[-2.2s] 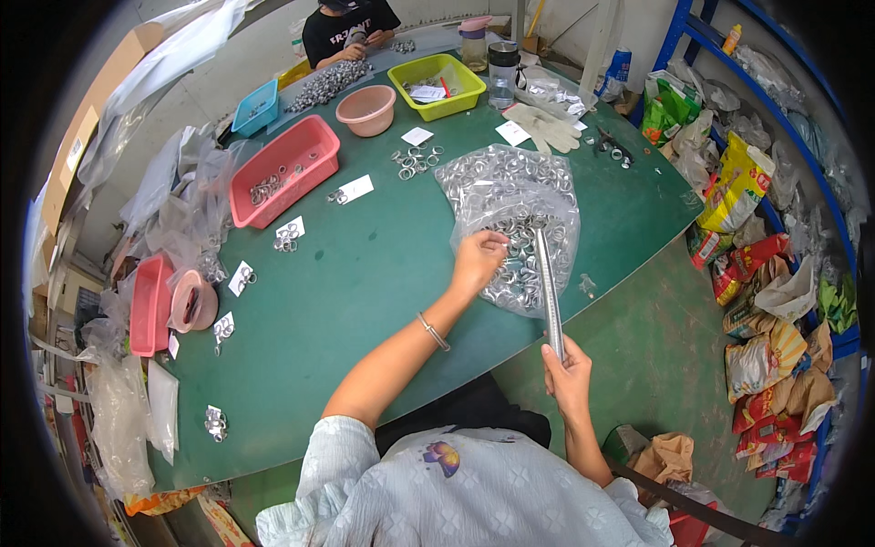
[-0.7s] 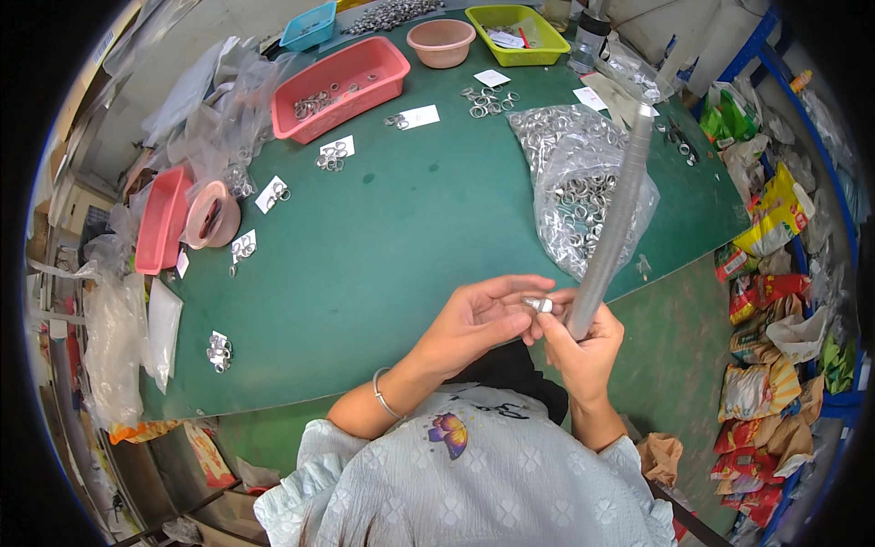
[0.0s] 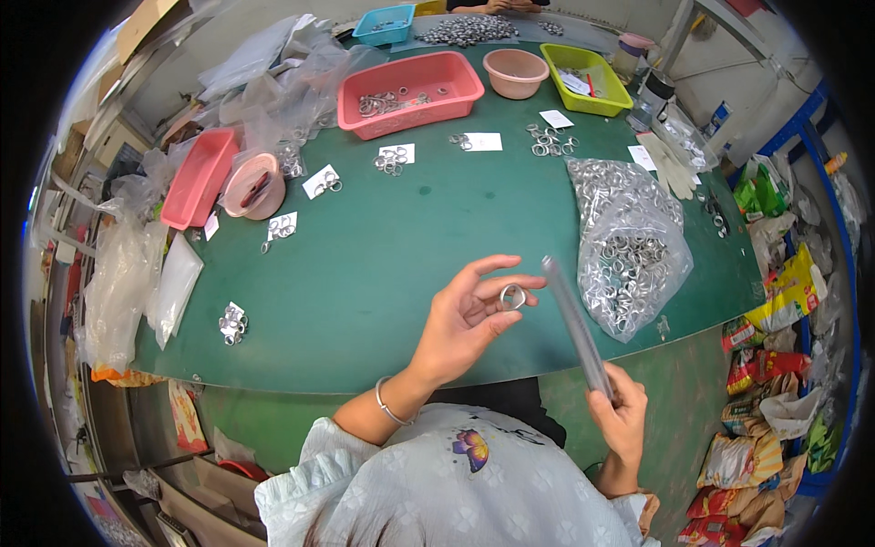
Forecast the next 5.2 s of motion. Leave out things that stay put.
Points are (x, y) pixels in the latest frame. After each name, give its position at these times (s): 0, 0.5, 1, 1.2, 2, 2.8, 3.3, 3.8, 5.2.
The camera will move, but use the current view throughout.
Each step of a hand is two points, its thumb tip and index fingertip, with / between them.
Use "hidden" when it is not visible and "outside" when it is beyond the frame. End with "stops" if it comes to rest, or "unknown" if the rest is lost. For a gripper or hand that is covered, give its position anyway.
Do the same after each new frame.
tapered metal ring sizing stick: (580, 332) (560, 357) (554, 361) (532, 353) (528, 346) (520, 340) (529, 330) (530, 327) (662, 332)
silver ring: (513, 297) (514, 318) (525, 339) (545, 362) (543, 354) (538, 353) (466, 276) (350, 263) hidden
left hand: (518, 315)/(515, 259) (515, 341)/(531, 303) (522, 362)/(542, 327) (545, 380)/(567, 353) (536, 366)/(552, 346) (532, 367)/(543, 340) (466, 287)/(473, 265) (357, 266)/(351, 253) (607, 267)/(613, 260)
right hand: (586, 392)/(592, 367) (586, 405)/(596, 376) (582, 405)/(594, 376) (564, 404)/(578, 371) (560, 399)/(574, 368) (550, 396)/(563, 365) (553, 376)/(566, 354) (546, 374)/(548, 363) (637, 378)/(635, 367)

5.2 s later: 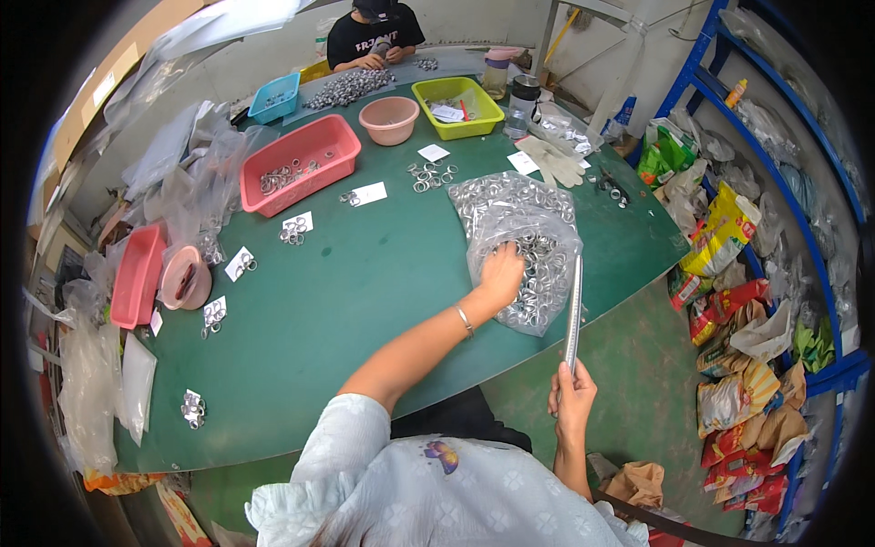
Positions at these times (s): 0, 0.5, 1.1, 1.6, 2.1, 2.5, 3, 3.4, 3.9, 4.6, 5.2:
tapered metal ring sizing stick: (574, 315) (556, 304) (560, 296) (497, 286) (466, 360) (444, 366) (434, 362) (430, 365) (430, 368) (439, 355) (454, 328)
silver ring: hidden hidden (518, 316) (470, 329) (397, 328) (433, 364) (430, 363) (427, 365) (427, 368) (432, 356) (344, 320)
left hand: (510, 274)/(514, 265) (515, 287)/(511, 279) (514, 313)/(523, 305) (471, 344)/(470, 312) (397, 342)/(393, 309) (428, 374)/(429, 351) (427, 370)/(432, 349) (425, 378)/(430, 355) (426, 382)/(433, 358) (427, 363)/(432, 342) (331, 317)/(342, 309)
right hand: (562, 364)/(559, 355) (548, 355)/(543, 347) (531, 351)/(531, 345) (480, 357)/(483, 342) (500, 398)/(499, 372) (488, 401)/(487, 371) (477, 403)/(478, 371) (472, 405)/(476, 372) (471, 407)/(475, 375) (474, 398)/(475, 368) (482, 381)/(473, 367)

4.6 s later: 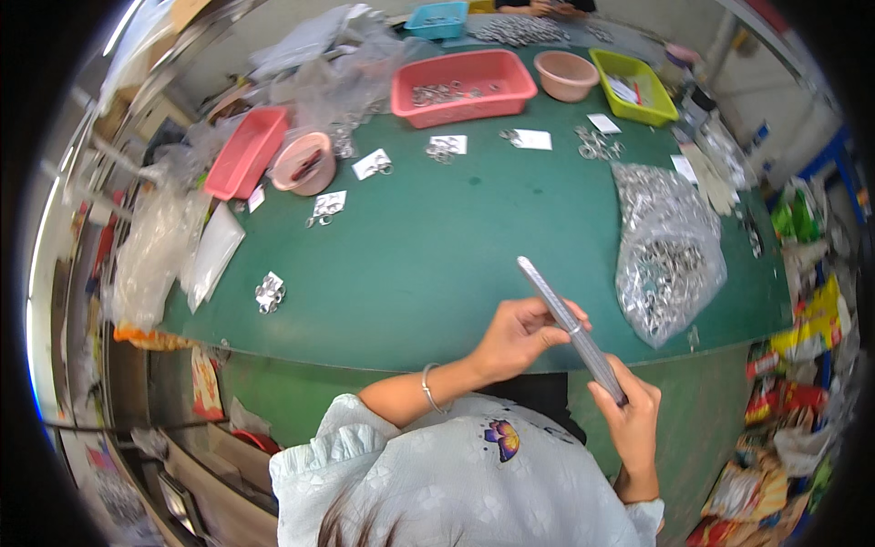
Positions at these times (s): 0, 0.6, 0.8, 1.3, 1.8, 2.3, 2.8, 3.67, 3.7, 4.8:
tapered metal ring sizing stick: (574, 330) (593, 307) (583, 308) (559, 317) (541, 315) (532, 310) (522, 312) (683, 341) (685, 341) (605, 343)
silver ring: (574, 330) (493, 257) (494, 259) (421, 263) (385, 261) (346, 281) (263, 291) hidden hidden hidden
left hand: (568, 335)/(579, 315) (480, 249)/(495, 245) (485, 252)/(494, 256) (431, 260)/(434, 254) (396, 260)/(399, 258) (345, 283)/(344, 276) (267, 300)/(265, 293) (644, 269)/(652, 262) (643, 267)/(651, 261) (604, 360)/(617, 330)
right hand: (589, 387)/(603, 357) (598, 371)/(593, 354) (589, 370)/(581, 355) (568, 367)/(562, 356) (554, 364)/(551, 352) (547, 358)/(542, 346) (538, 361)/(534, 351) (659, 385)/(655, 377) (659, 385)/(655, 378) (615, 395)/(631, 368)

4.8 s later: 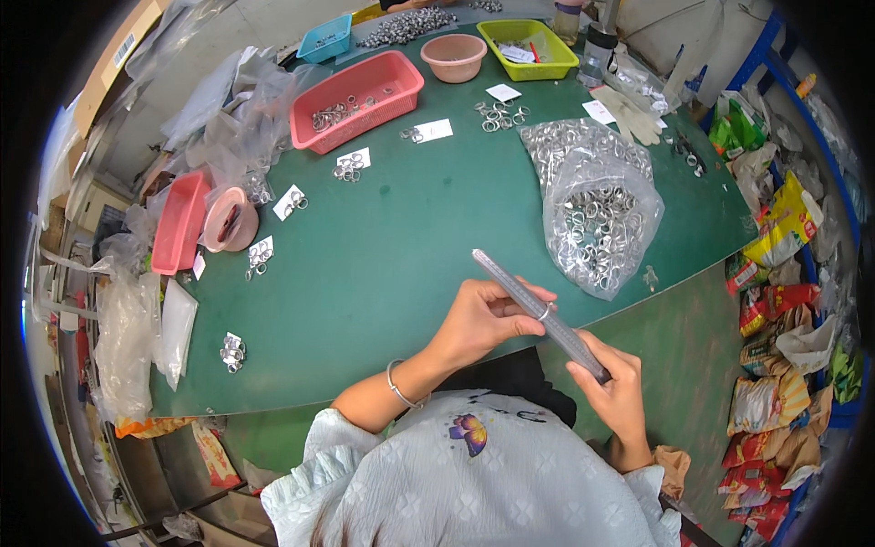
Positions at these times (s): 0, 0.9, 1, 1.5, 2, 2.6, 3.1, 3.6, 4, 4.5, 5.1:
tapered metal ring sizing stick: (543, 315) (505, 340) (504, 339) (500, 334) (497, 326) (531, 316) (535, 297) (511, 291) (518, 293) (651, 287) (653, 289)
silver ring: (544, 315) (510, 343) (510, 342) (506, 336) (502, 327) (428, 261) (435, 269) hidden hidden hidden hidden
left hand: (541, 334)/(547, 299) (504, 362)/(522, 329) (508, 362)/(523, 327) (504, 358)/(517, 319) (500, 345)/(509, 311) (400, 256)/(431, 252) (415, 258)/(440, 261) (257, 342)/(250, 333) (265, 327)/(256, 313) (597, 245)/(595, 214) (560, 259)/(558, 237)
right hand: (569, 364)/(577, 333) (547, 388)/(550, 349) (546, 389)/(551, 349) (544, 382)/(551, 343) (540, 375)/(548, 335) (558, 373)/(561, 342) (554, 357)/(549, 334) (534, 343)/(530, 329) (537, 347)/(535, 332) (635, 340)/(630, 326) (626, 331)/(629, 320)

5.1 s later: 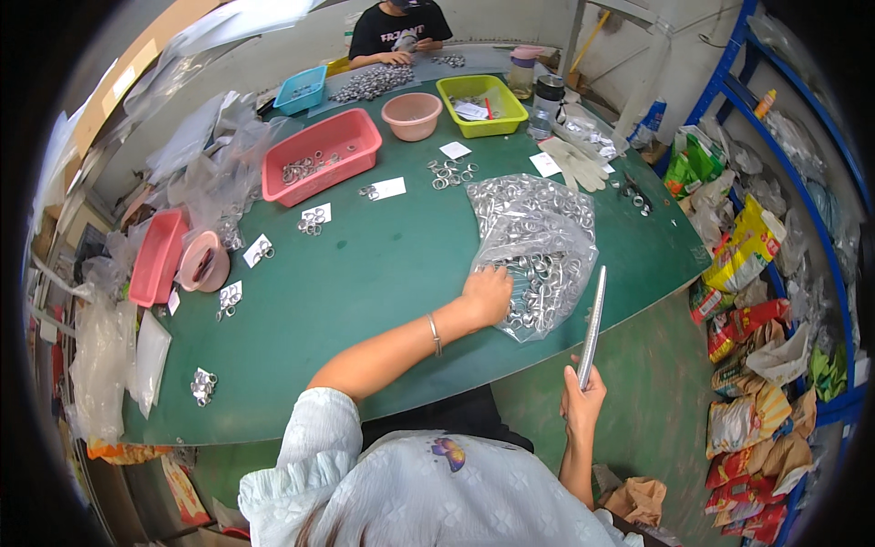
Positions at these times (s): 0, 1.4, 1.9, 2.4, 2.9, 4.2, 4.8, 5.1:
tapered metal ring sizing stick: (593, 328) (510, 288) (495, 288) (474, 368) (429, 368) (426, 361) (483, 333) (488, 326)
silver ring: hidden (480, 347) (445, 340) (405, 339) (446, 379) (442, 371) (391, 314) (408, 305)
left hand: (503, 307)/(502, 286) (484, 351)/(494, 341) (447, 357)/(453, 326) (414, 361)/(414, 326) (447, 398)/(452, 367) (441, 384)/(446, 358) (367, 304)/(392, 309) (395, 295)/(410, 304)
right hand: (568, 369)/(571, 359) (488, 350)/(482, 346) (490, 363)/(481, 358) (507, 409)/(510, 385) (471, 409)/(476, 380) (467, 403)/(475, 376) (505, 388)/(500, 380) (509, 377)/(500, 375)

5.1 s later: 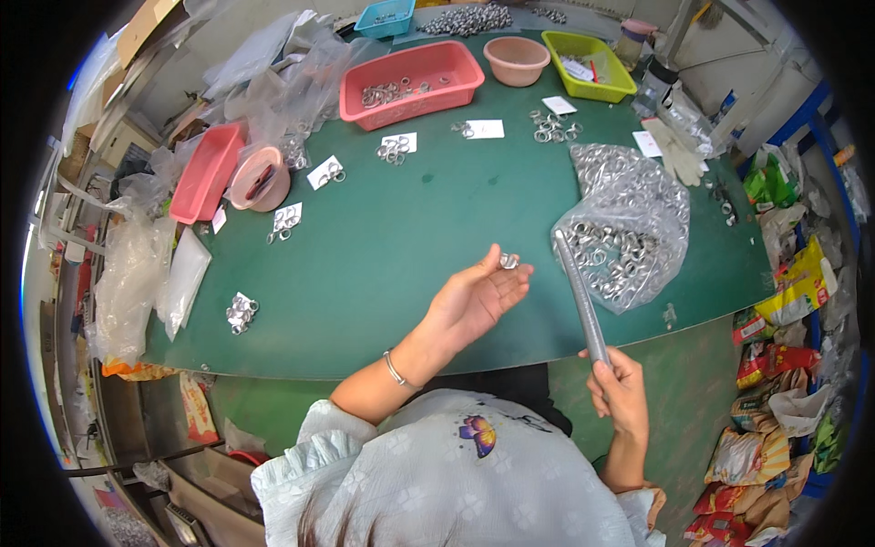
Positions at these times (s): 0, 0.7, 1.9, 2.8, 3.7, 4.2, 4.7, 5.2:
tapered metal ring sizing stick: (584, 301) (616, 293) (624, 287) (565, 276) (654, 312) (607, 307) (568, 327) (567, 329)
silver ring: (509, 261) hidden (466, 158) (288, 235) hidden hidden hidden hidden
silver ring: hidden hidden hidden hidden hidden (547, 251) (522, 274) (510, 272)
left hand: (495, 247)/(511, 261) (540, 146)/(530, 125) (471, 165)/(461, 159) (293, 241)/(280, 235) (591, 273)/(597, 264) (555, 255)/(566, 243) (520, 274)/(533, 254) (516, 284)/(522, 250)
right hand: (595, 361)/(582, 356) (609, 346)/(603, 338) (612, 337)/(605, 331) (565, 329)/(561, 322) (631, 356)/(629, 345) (604, 367)/(603, 350) (580, 381)/(586, 361) (580, 380)/(587, 361)

